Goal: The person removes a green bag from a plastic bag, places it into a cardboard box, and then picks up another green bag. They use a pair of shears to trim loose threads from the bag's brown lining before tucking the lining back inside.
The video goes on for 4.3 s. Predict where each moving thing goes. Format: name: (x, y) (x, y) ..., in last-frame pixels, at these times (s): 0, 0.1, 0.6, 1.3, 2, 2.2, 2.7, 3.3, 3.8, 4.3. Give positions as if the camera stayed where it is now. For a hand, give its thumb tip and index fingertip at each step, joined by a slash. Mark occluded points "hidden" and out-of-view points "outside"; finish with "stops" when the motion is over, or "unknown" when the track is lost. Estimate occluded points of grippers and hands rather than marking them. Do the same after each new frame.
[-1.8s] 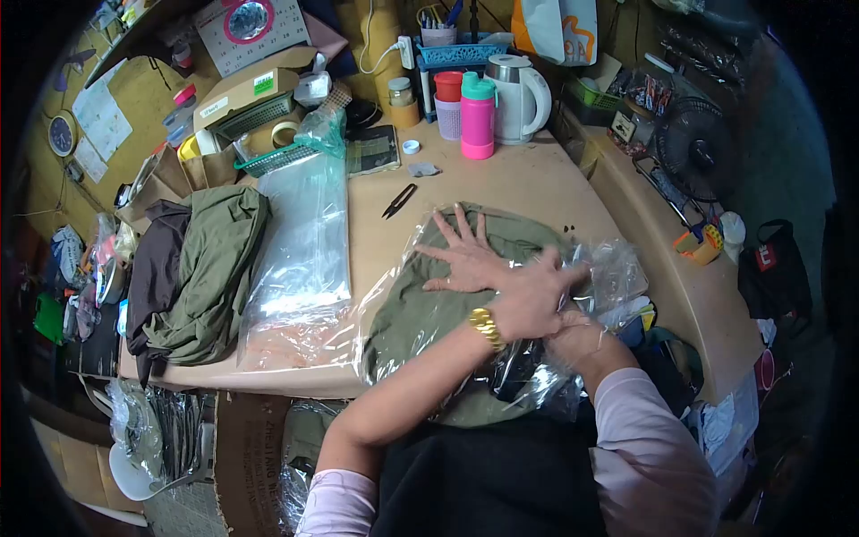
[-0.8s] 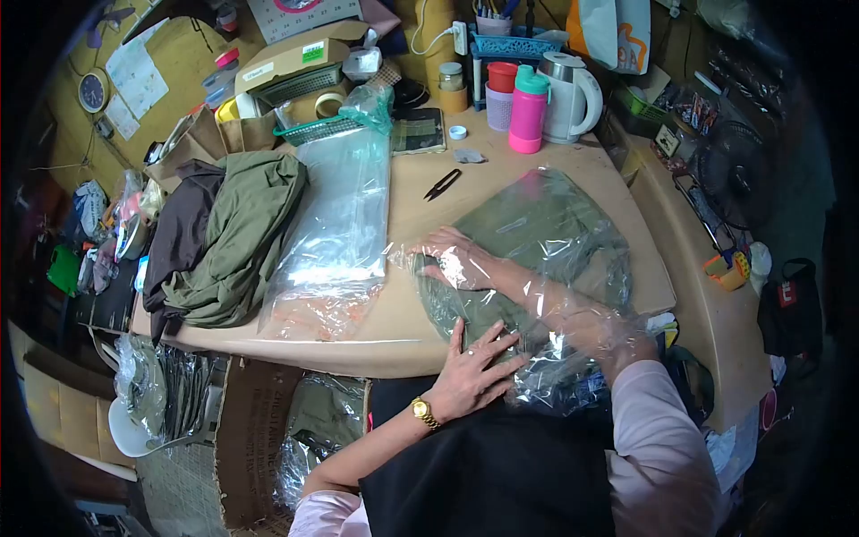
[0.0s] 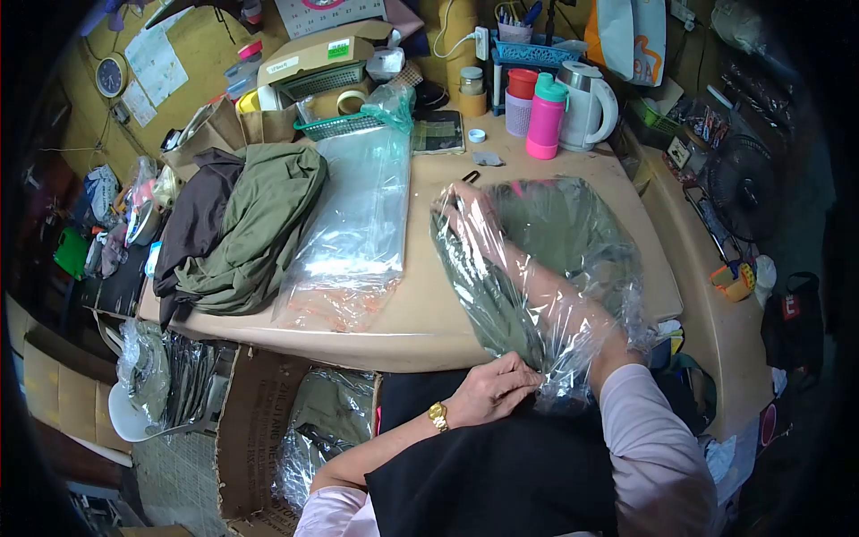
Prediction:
olive green fabric shoulder bag: (534, 262) (537, 263) (523, 269) (507, 276) (501, 289) (489, 296) (408, 282) (416, 156) (391, 278) (413, 285)
clear plastic bag: (544, 282) (546, 283) (541, 298) (531, 296) (527, 304) (518, 312) (452, 277) (476, 137) (439, 272) (479, 282)
left hand: (528, 384)/(539, 374) (533, 388)/(543, 377) (425, 275)/(394, 246) (409, 274)/(401, 252) (420, 287)/(410, 274) (399, 303)/(397, 303) (332, 345)/(333, 341) (297, 236)/(300, 237) (345, 355)/(347, 357) (366, 365)/(365, 367)
right hand: (433, 208)/(444, 197) (434, 197)/(447, 192) (445, 269)/(426, 248) (506, 218)/(516, 185) (498, 235)/(499, 201) (512, 276)/(494, 236) (508, 332)/(481, 304) (666, 99)/(650, 101) (546, 283)/(550, 256) (651, 276)/(651, 276)

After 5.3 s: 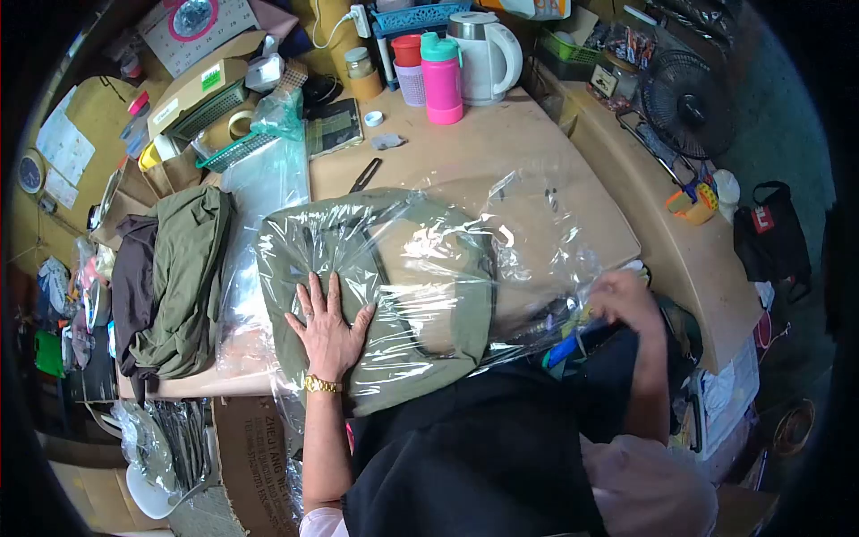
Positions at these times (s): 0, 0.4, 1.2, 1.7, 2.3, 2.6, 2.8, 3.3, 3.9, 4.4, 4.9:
olive green fabric shoulder bag: (352, 295) (329, 308) (353, 313) (350, 306) (355, 302) (361, 300) (359, 296) (351, 280) (350, 277) (354, 269) (358, 263)
clear plastic bag: (419, 285) (391, 297) (404, 295) (389, 292) (403, 286) (406, 282) (407, 278) (400, 262) (408, 272) (407, 258) (418, 246)
left hand: (369, 305)/(332, 273) (508, 255)/(500, 233) (309, 232)/(285, 213) (421, 232)/(406, 190) (280, 204)/(264, 199) (279, 211)/(273, 229) (270, 215)/(268, 234) (326, 238)/(306, 216) unknown
right hand: (595, 289)/(589, 281) (467, 270)/(446, 246) (338, 260)/(328, 221) (336, 275)/(316, 238) (311, 274)/(291, 232) (315, 263)/(300, 223) (332, 238)/(330, 202) (334, 219)/(329, 181) (473, 213)/(466, 191) (520, 331)/(504, 321) (409, 261)/(396, 213)

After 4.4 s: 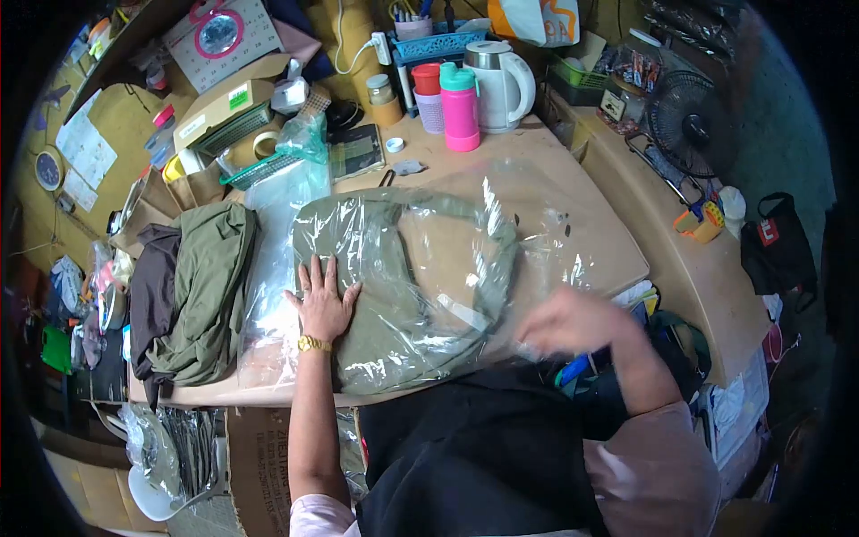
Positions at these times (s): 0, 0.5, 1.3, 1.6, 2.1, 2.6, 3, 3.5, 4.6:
olive green fabric shoulder bag: (376, 289) (378, 283) hidden hidden (307, 319) (290, 333) (322, 335) (310, 349) (308, 350)
clear plastic bag: (427, 279) (437, 269) hidden hidden (361, 308) (345, 323) (351, 314) (325, 326) (332, 321)
right hand: (534, 345)/(519, 337) (433, 280)/(422, 236) unknown

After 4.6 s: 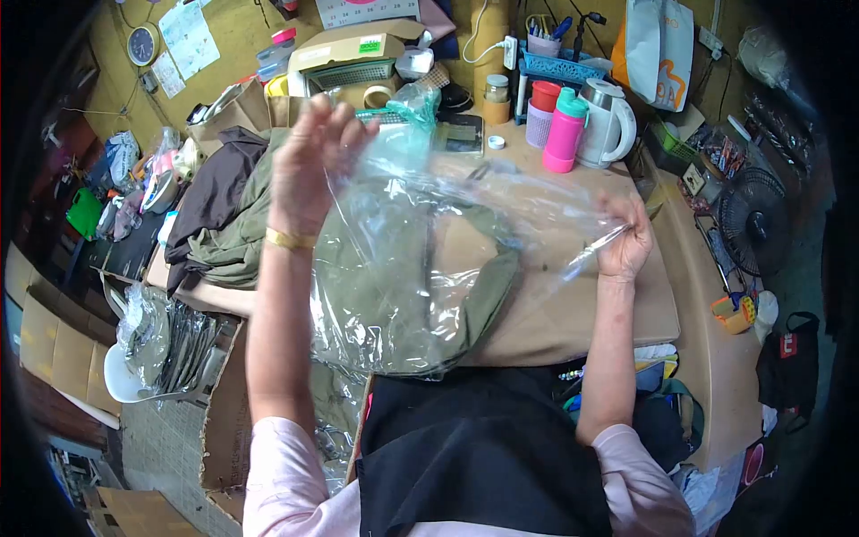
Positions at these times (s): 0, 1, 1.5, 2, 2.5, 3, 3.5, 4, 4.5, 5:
clear plastic bag: (429, 258) (408, 280) stops
left hand: (302, 103)/(323, 105) (508, 299)/(527, 248) (513, 311)/(528, 281) (508, 308)/(510, 294) (502, 315)/(506, 296) (505, 307)/(510, 301) (504, 314)/(514, 303) (503, 313)/(514, 308) (506, 319)/(506, 316) (504, 318)/(500, 318)
right hand: (637, 206)/(632, 198) (510, 296)/(511, 290) (538, 284)/(539, 281) (524, 279)/(514, 274) (521, 268)/(510, 281) (520, 272)/(501, 275) (532, 271)/(506, 276) (525, 276)/(500, 285) (530, 285)/(525, 278) (530, 305)/(530, 298)

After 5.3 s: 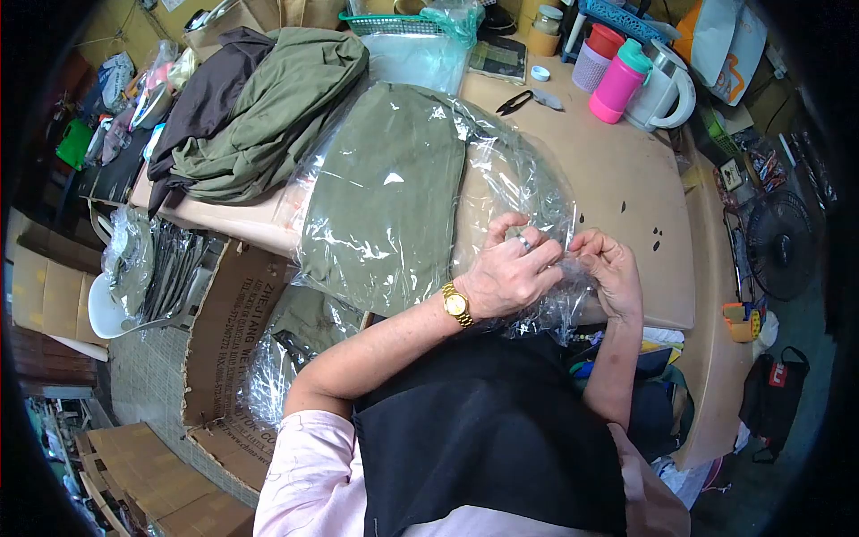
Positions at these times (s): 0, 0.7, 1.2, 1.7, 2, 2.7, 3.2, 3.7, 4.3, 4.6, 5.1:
clear plastic bag: (434, 207) (437, 209) (430, 206) (434, 211) (437, 208) (432, 208) (445, 205) (458, 207) (459, 206) stops
left hand: (544, 274)/(542, 272) (543, 286)/(563, 273) (560, 261)/(560, 239) (544, 264)/(547, 251) (539, 261)/(545, 248) (534, 269)/(534, 258) (536, 265)/(533, 240) (548, 268)/(559, 258) (550, 259)/(559, 246) (547, 259)/(548, 247) (554, 267)/(562, 266)
right hand: (577, 255)/(584, 259) (607, 231)/(611, 240) (550, 253)/(553, 253) (556, 250)/(553, 251) (571, 275)/(572, 268) (554, 255)/(556, 247) (555, 260)/(554, 261) (560, 264)/(554, 266) (557, 260)/(551, 261) (571, 247)/(571, 248) (564, 236)/(565, 232)

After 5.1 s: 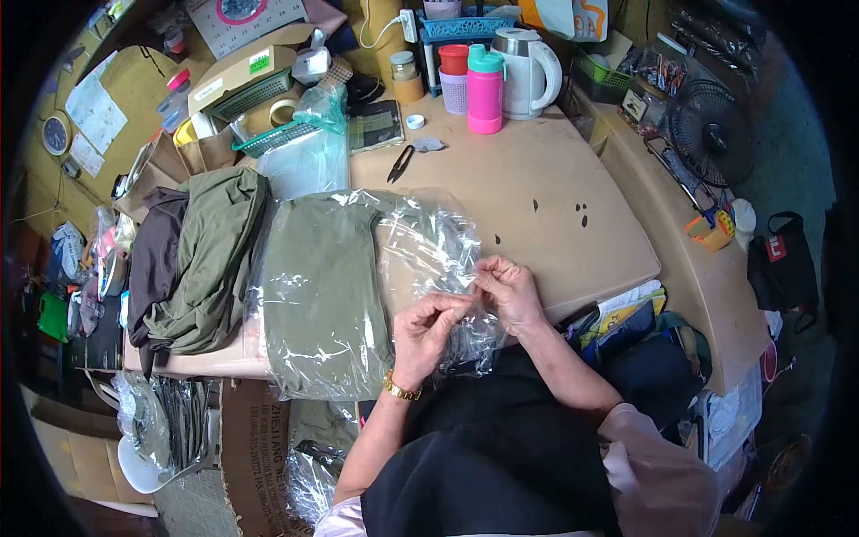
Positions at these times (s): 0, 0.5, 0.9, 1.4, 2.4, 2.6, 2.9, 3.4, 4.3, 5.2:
left hand: (464, 308)/(471, 303) (455, 300)/(456, 294) (443, 305)/(446, 298) (447, 302)/(448, 296) (461, 307)/(456, 300) (461, 307)/(453, 296) (460, 304)/(458, 292) (456, 302)/(453, 293) (456, 308)/(448, 297) (461, 303)/(460, 286)
right hand: (473, 270)/(473, 267) (470, 274)/(469, 276) (466, 278)/(459, 275) (483, 278)/(487, 280) (465, 282)/(469, 283) (468, 278)/(473, 279) (466, 282)/(468, 281) (460, 295)/(462, 291) (466, 301)/(475, 303) (472, 290)/(465, 294)

